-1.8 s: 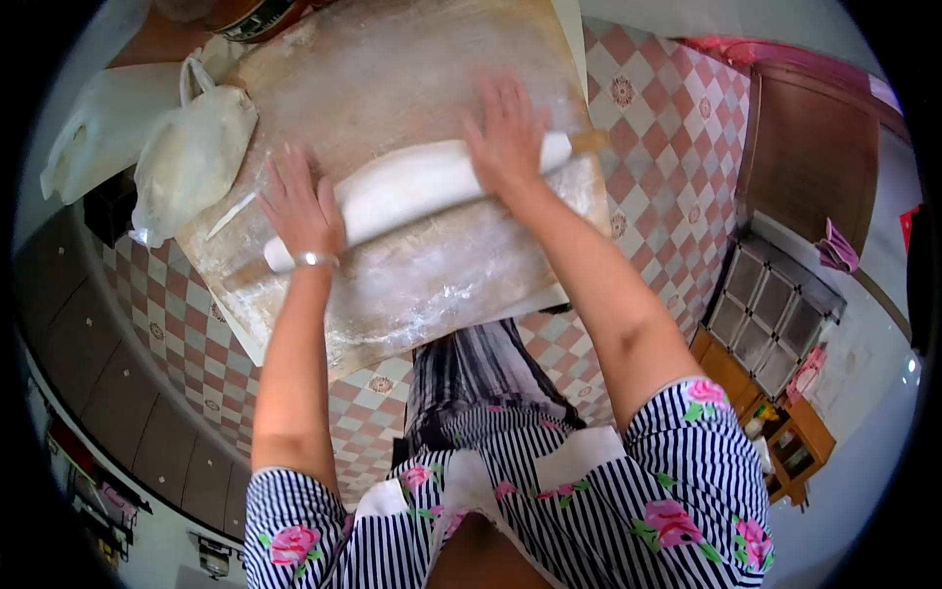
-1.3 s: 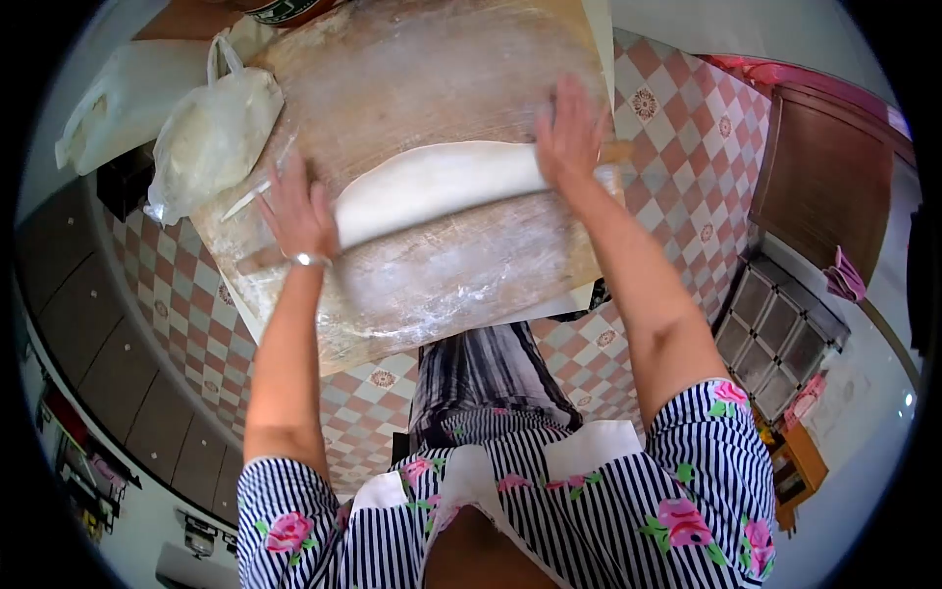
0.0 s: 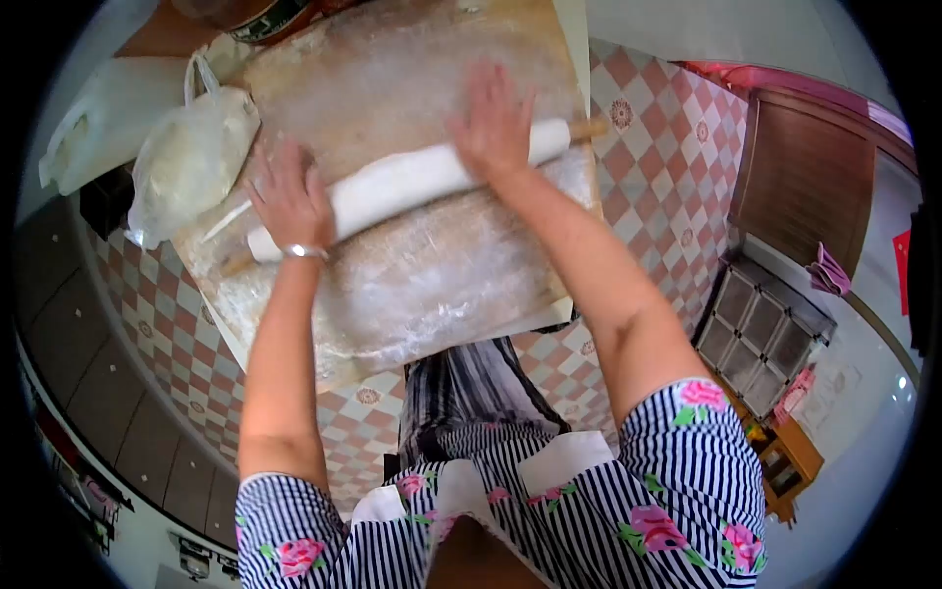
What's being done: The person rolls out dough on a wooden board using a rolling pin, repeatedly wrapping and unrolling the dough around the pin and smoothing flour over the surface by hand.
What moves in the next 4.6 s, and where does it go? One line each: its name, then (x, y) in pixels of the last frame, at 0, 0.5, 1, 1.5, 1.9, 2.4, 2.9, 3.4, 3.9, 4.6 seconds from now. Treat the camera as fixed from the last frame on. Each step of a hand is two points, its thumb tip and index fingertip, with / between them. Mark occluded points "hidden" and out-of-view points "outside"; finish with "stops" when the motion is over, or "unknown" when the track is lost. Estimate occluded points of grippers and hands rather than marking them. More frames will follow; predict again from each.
long wooden rolling pin: (408, 183) (409, 190) (395, 171) (407, 222) (415, 214) (409, 185) (395, 164) (406, 250) (387, 205) (380, 183)
sheet of white dough: (408, 181) (409, 185) (395, 171) (407, 222) (415, 214) (409, 185) (395, 164) (410, 249) (386, 201) (379, 179)
left hand: (315, 174)/(292, 138) (295, 217)/(277, 185) (258, 200)/(257, 199) (344, 207)/(319, 184) (332, 205)/(315, 171) (289, 205)/(270, 173) (256, 200)/(243, 174) (285, 253)/(264, 227) (335, 193)/(304, 163) (318, 174)/(292, 142)
right hand: (446, 126)/(472, 72) (507, 123)/(528, 77) (524, 94)/(532, 90) (435, 174)/(459, 136) (457, 174)/(478, 125) (516, 122)/(543, 84) (530, 80)/(545, 63) (544, 158)/(563, 143) (342, 188)/(356, 135) (351, 153)/(367, 92)

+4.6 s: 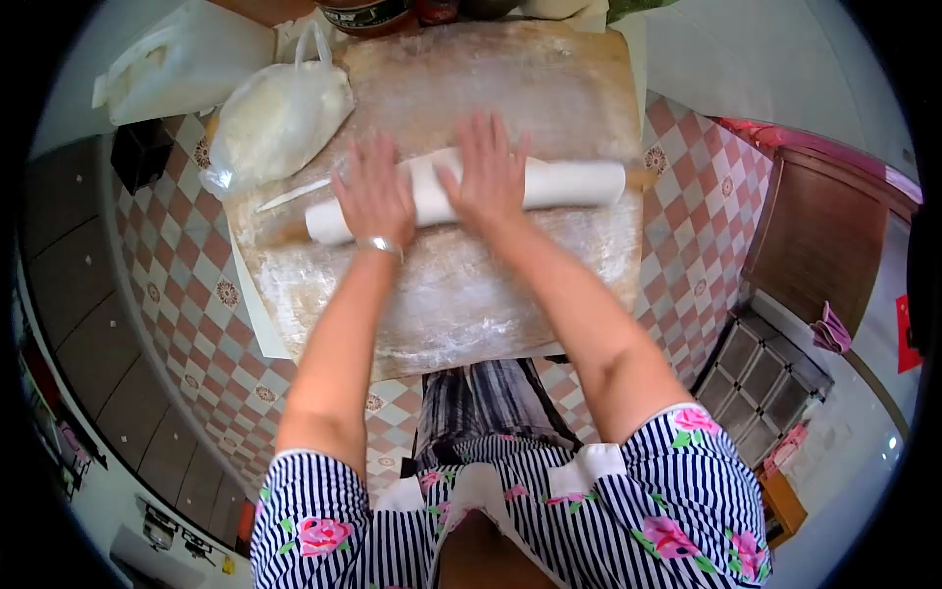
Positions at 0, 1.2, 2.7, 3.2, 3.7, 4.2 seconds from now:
long wooden rolling pin: (462, 191) (466, 186) (463, 154) (470, 157) (532, 226) (540, 255)
sheet of white dough: (462, 187) (455, 186) (451, 160) (456, 158) (517, 219) (500, 201)
left hand: (402, 170)/(382, 135) (343, 179)/(326, 140) (357, 147)/(347, 118) (379, 218)/(371, 166) (500, 330)/(483, 303) (406, 262)/(426, 255)
right hand: (439, 157)/(465, 104) (571, 134)/(598, 101) (560, 90)/(585, 61) (559, 167)/(555, 112) (542, 227)/(534, 226) (415, 220)/(437, 183)

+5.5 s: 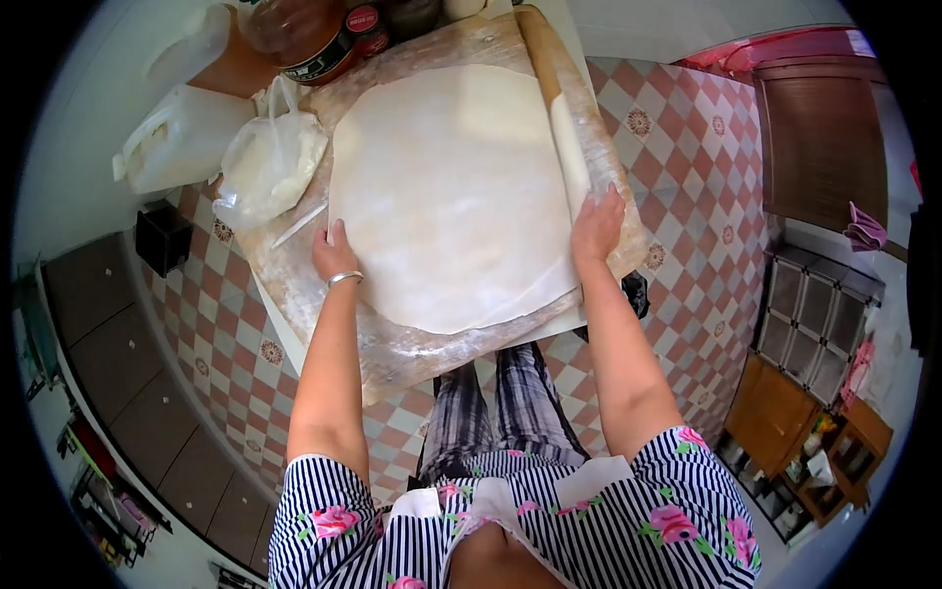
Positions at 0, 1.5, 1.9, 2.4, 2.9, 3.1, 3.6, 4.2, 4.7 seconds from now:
long wooden rolling pin: (575, 169) (626, 181) (619, 181) (621, 174) (631, 181) (632, 183) (634, 187) (627, 185) (621, 183)
left hand: (340, 219)/(334, 230) (528, 247)/(510, 205) (540, 271)/(520, 231) (255, 169)/(248, 163) (253, 160)/(247, 153) (259, 153)/(250, 145) (362, 171)/(365, 156) (525, 183)/(501, 140) (538, 138)/(509, 100)
right hand: (578, 197)/(610, 180) (609, 222)/(608, 216) (602, 223)/(602, 215) (602, 222)/(597, 209) (612, 222)/(609, 211) (613, 221)/(609, 212) (612, 219)/(610, 210) (607, 222)/(605, 212) (605, 225)/(603, 220)

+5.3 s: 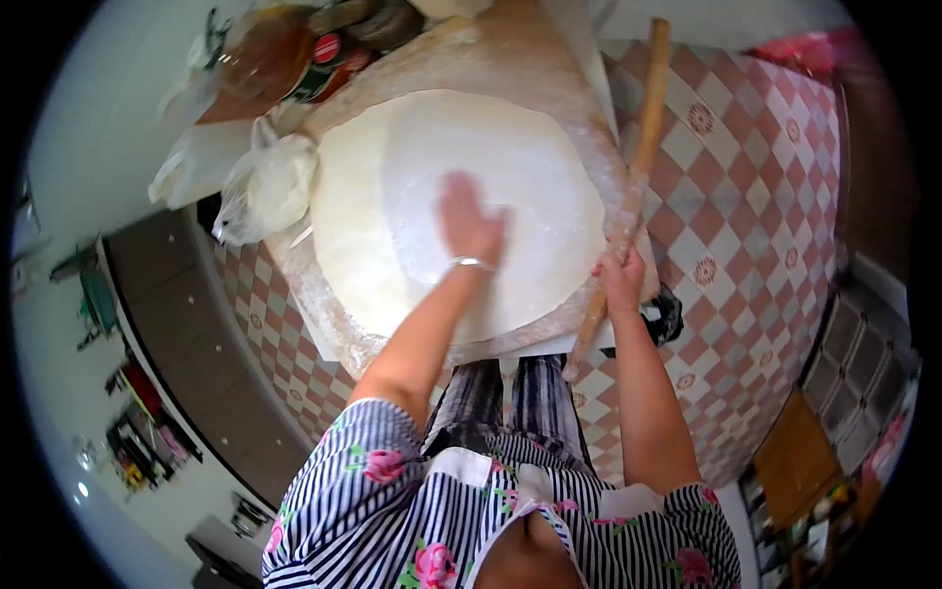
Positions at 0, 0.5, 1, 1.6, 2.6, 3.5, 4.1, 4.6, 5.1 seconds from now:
long wooden rolling pin: (631, 200) (638, 197) (639, 205) (638, 211) (656, 207) (644, 227) (630, 230) (627, 216) (624, 202)
left hand: (503, 209)/(465, 177) (388, 173)/(362, 145) (430, 268)/(387, 255) (379, 270)/(347, 251) (265, 175)/(265, 174) (501, 291)/(493, 244) (556, 321)/(563, 284) (541, 222)/(519, 185) (373, 290)/(341, 289)
right hand: (604, 258)/(606, 244) (607, 254)/(611, 237) (610, 252)/(614, 236) (610, 251)/(614, 236) (624, 252)/(627, 238) (617, 253)/(621, 242) (608, 252)/(610, 243) (601, 252)/(603, 241) (598, 252)/(600, 233)

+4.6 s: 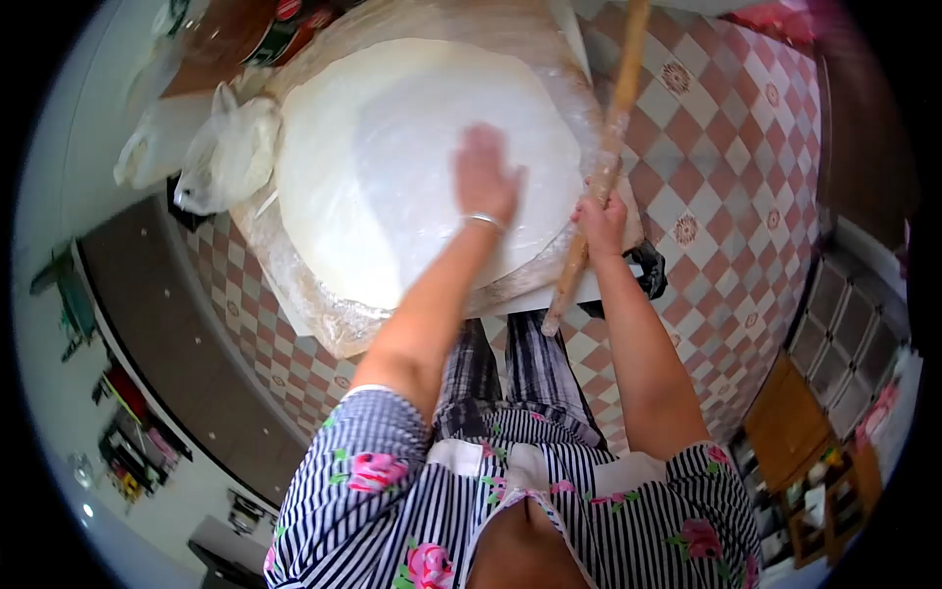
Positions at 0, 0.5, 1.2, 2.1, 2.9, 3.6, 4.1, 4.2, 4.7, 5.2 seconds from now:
long wooden rolling pin: (608, 162) (605, 147) (619, 174) (461, 343) (449, 275) (438, 262) (438, 257) (440, 270) (433, 252) (435, 256)
left hand: (518, 169)/(493, 132) (345, 255)/(311, 257) (342, 270)/(311, 256) (386, 327)/(384, 315) (437, 283)/(449, 288) (419, 281)/(415, 250) (416, 242)/(398, 213) (424, 263)/(413, 233) (407, 218)/(389, 189) (403, 220)/(382, 192)
right hand: (582, 199)/(585, 189) (580, 198)/(581, 180) (597, 242)/(600, 237) (551, 398)/(556, 371) (497, 279)/(480, 256) (461, 275)/(435, 246) (424, 238)/(425, 196) (437, 258)/(436, 218) (414, 212)/(415, 172) (407, 223)/(403, 185)

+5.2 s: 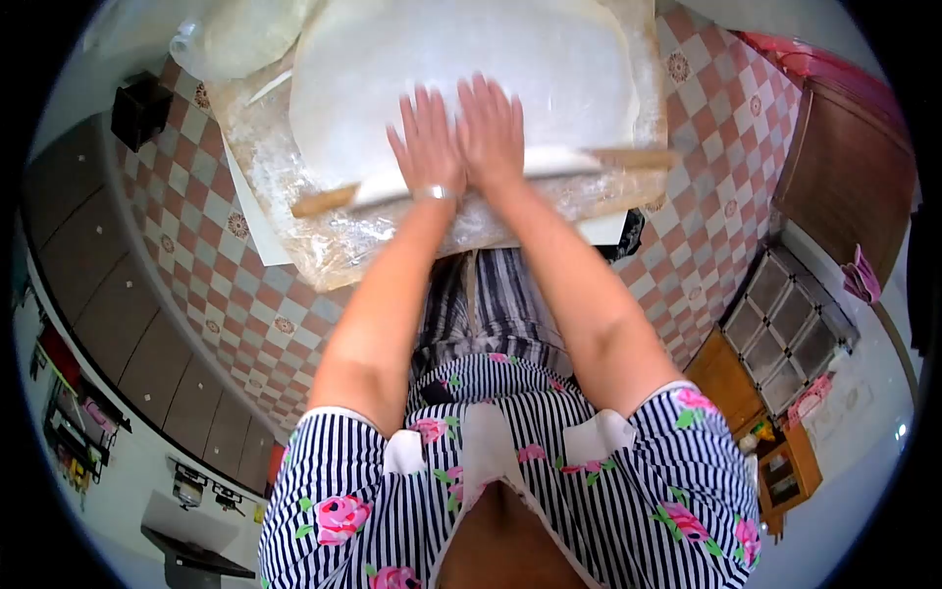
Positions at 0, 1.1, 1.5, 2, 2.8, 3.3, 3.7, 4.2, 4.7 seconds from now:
left hand: (455, 123)/(434, 89) (395, 143)/(368, 110) (408, 169)/(386, 137) (418, 170)/(401, 136) (383, 147)/(351, 118) (475, 178)/(459, 149) (433, 135)/(413, 96) (401, 141)/(379, 106) (379, 139)/(351, 108)
right hand: (455, 128)/(461, 86) (529, 125)/(549, 84) (474, 132)/(491, 94) (453, 160)/(470, 115) (539, 123)/(565, 85) (476, 155)/(491, 115) (500, 134)/(524, 91) (547, 125)/(572, 89) (568, 120)/(595, 85)

